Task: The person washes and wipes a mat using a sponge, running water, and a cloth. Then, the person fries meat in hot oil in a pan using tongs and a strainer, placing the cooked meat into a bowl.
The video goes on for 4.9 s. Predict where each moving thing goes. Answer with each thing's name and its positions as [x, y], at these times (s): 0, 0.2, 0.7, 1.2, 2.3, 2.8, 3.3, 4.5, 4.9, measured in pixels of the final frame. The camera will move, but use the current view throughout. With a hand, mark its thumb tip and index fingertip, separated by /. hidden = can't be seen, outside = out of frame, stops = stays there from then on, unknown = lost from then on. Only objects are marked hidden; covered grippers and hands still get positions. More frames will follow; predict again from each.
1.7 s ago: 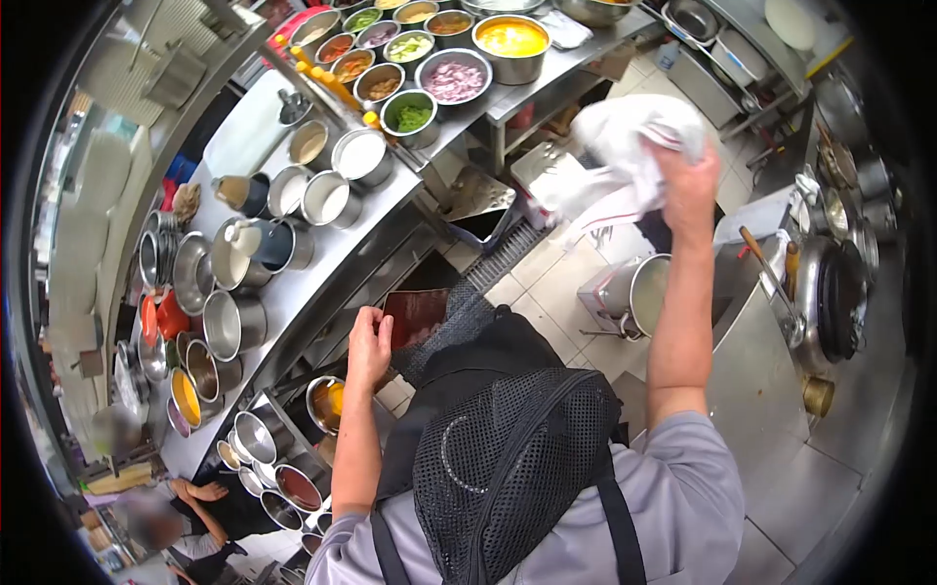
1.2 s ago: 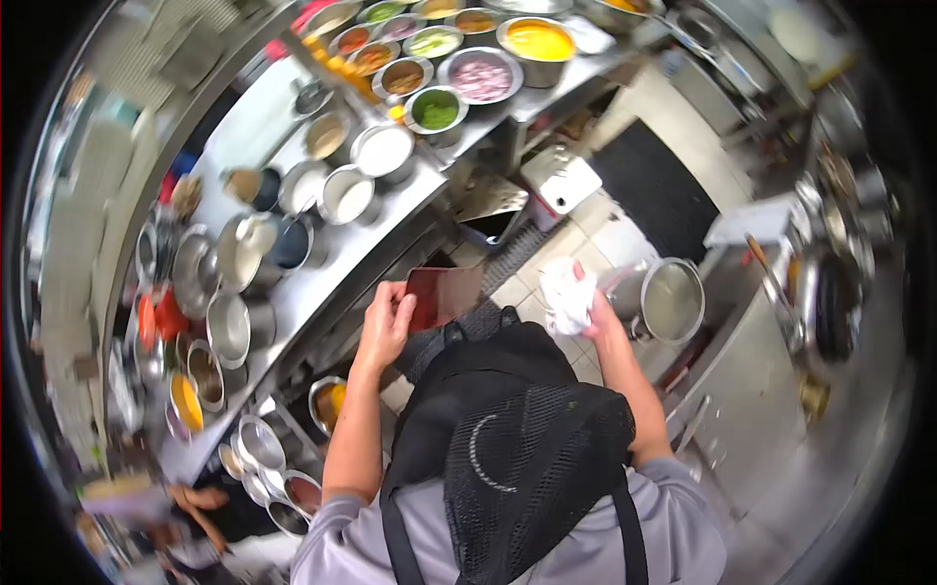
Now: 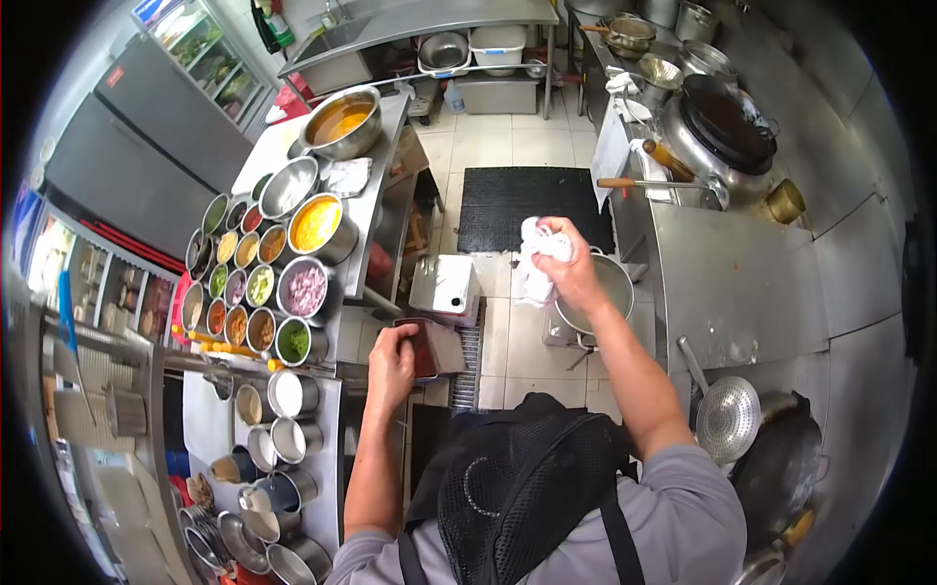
red textured mat with tan underside: [429, 348] [429, 293] [443, 80] outside [497, 7] [496, 6] [507, 0] [488, 6] [492, 5]
white cloth: [539, 259] [555, 212] [580, 158] [540, 92] outside [499, 1] outside outside [471, 11]
left hand: [407, 337]/[413, 326] [407, 290]/[412, 278] [425, 69]/[431, 64] outside [473, 14]/[468, 15] stops
right hand: [535, 254]/[540, 239] [547, 198]/[546, 191] [583, 136]/[580, 144] [539, 79]/[538, 87] outside [498, 3]/[498, 1] outside outside [472, 11]/[472, 10]

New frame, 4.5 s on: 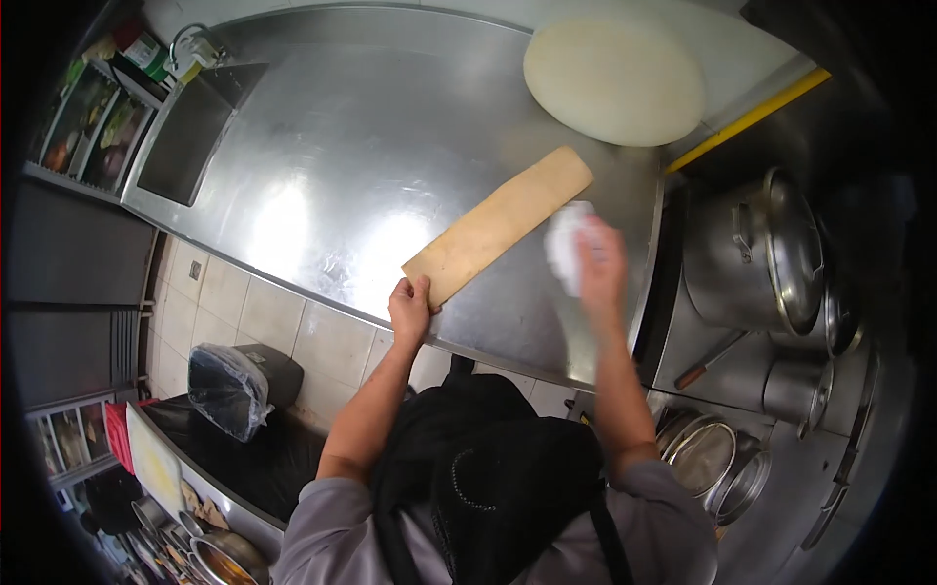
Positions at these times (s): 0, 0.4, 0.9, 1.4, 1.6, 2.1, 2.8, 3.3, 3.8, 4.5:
red textured mat with tan underside: [498, 225] [509, 227] [505, 236] [501, 230] [506, 233] [485, 264] stops
white cloth: [567, 246] [438, 254] [608, 181] [549, 192] [617, 184] [269, 191] [119, 97] [140, 92] [221, 100] [541, 208]
left hand: [425, 271]/[428, 281] [423, 278]/[421, 295] [424, 282]/[423, 296] [422, 281]/[419, 296] [424, 279]/[417, 298] [242, 173]/[270, 162] [115, 94]/[119, 80] [135, 84]/[142, 86] [164, 111]/[178, 121] [364, 283]/[369, 287]
right hand: [582, 231]/[586, 217] [439, 260]/[442, 244] [609, 163]/[619, 166] [552, 185]/[558, 183] [616, 162]/[623, 164] [259, 185]/[263, 166] [124, 127]/[126, 121] [143, 118]/[148, 104] [166, 148]/[171, 120] [521, 209]/[549, 204]

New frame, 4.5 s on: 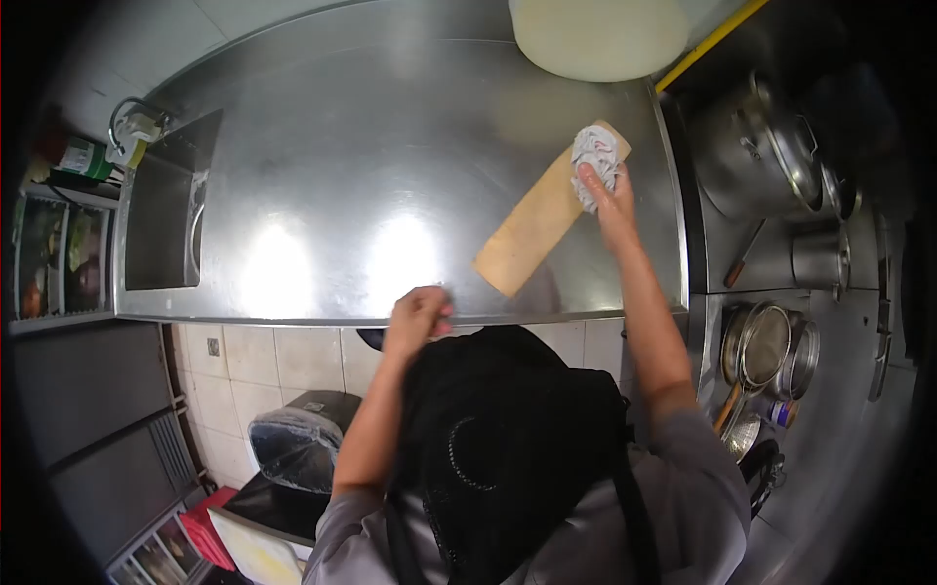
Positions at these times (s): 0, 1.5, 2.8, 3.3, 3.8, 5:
red textured mat with tan underside: [542, 218] [577, 195] [605, 165] [584, 177] [573, 184] [732, 562]
white cloth: [594, 161] [596, 129] [690, 177] [497, 222] [646, 120] [563, 525]
left hand: [439, 289]/[442, 291] [501, 262]/[489, 268] [532, 226]/[524, 236] [501, 254]/[496, 267] [497, 257]/[489, 267] outside
right hand: [582, 166]/[595, 155] [601, 133]/[602, 134] [702, 163]/[701, 165] [501, 236]/[500, 218] [648, 102]/[651, 105] [582, 528]/[581, 520]

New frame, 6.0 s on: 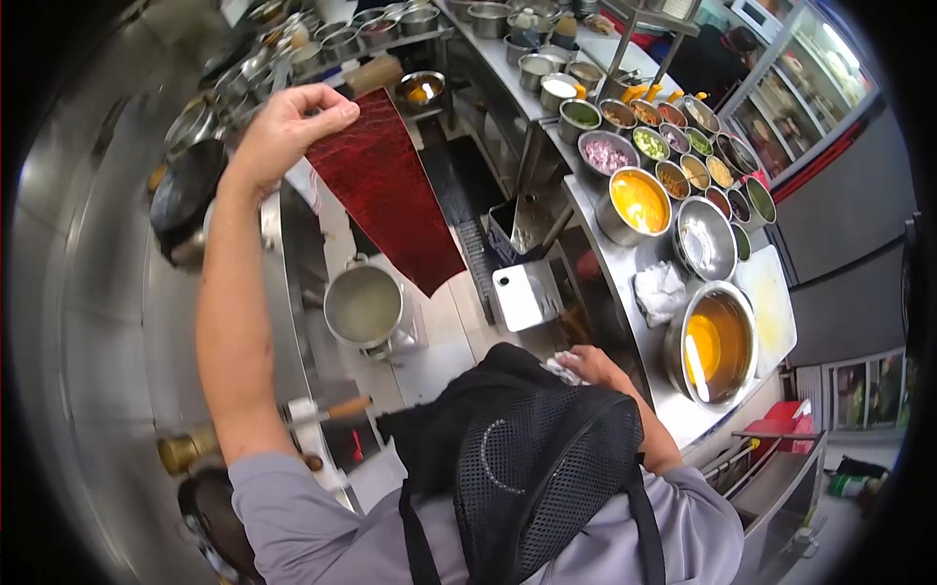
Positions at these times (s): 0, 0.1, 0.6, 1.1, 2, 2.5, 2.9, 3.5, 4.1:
red textured mat with tan underside: [384, 187] [397, 145] [417, 44] [381, 71] [391, 36] [433, 37] [444, 87] [494, 189] [536, 312]
white cloth: [564, 367] [557, 351] [507, 166] [458, 115] hidden hidden hidden hidden hidden
left hand: [352, 105]/[351, 113] [375, 70]/[370, 79] [414, 5]/[408, 11] [384, 69]/[381, 74] [397, 37]/[394, 39] [453, 39]/[450, 43] [454, 83]/[469, 80] [528, 134]/[532, 132] [547, 245]/[550, 243]
right hand: [560, 359]/[570, 355] [556, 340]/[566, 342] [512, 148]/[503, 158] [456, 104]/[450, 112] [406, 42]/[402, 49] [440, 24]/[445, 29] [457, 98]/[459, 109] [462, 263]/[465, 273] [528, 401]/[524, 404]

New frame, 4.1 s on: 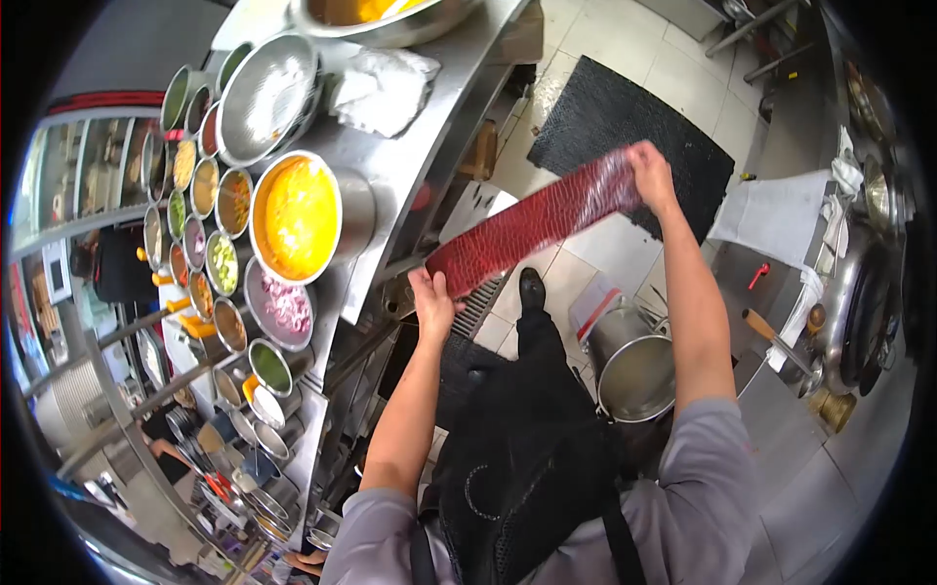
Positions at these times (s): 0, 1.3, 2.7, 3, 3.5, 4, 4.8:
red textured mat with tan underside: [534, 221] [493, 219] stops
left hand: [440, 270]/[433, 268] [468, 286]/[459, 280] [426, 397]/[427, 368] [448, 407]/[453, 384] [606, 513]/[621, 499] [527, 466]/[533, 447] [414, 397]/[411, 381]
right hand: [630, 149]/[632, 151] [523, 148]/[518, 145] [544, 470]/[552, 452] [598, 522]/[611, 513] [618, 530]/[628, 525] [645, 544]/[656, 535] outside

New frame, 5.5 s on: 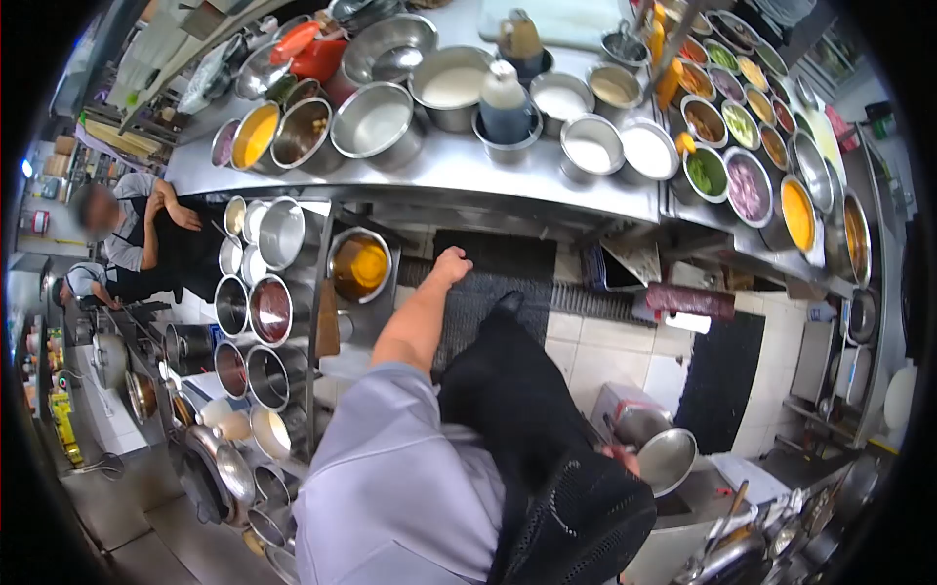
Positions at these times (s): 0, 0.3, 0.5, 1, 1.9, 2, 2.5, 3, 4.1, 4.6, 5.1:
white cloth: hidden hidden hidden hidden [659, 389] [659, 373] [765, 384] [797, 392] hidden hidden hidden
small steel bowl of raw meat: hidden hidden hidden hidden hidden outside outside [785, 109] [880, 331] [863, 466] [826, 534]
left hand: [471, 260]/[462, 250] [470, 194]/[468, 182] [466, 184]/[462, 176] [463, 194]/[465, 185] [669, 389]/[668, 377] [666, 364]/[666, 349] [833, 200]/[830, 184] [807, 131]/[802, 123] [885, 333]/[887, 320] [856, 446]/[859, 443] [823, 501]/[820, 509]
right hand: [604, 447]/[602, 449] [583, 435]/[585, 440] [567, 389]/[572, 392] [559, 398]/[566, 399] [675, 376]/[664, 365] [685, 367]/[674, 358] [780, 390]/[779, 375] [804, 394]/[804, 383] [847, 376]/[845, 375] [812, 504]/[809, 503] [735, 553]/[729, 553]

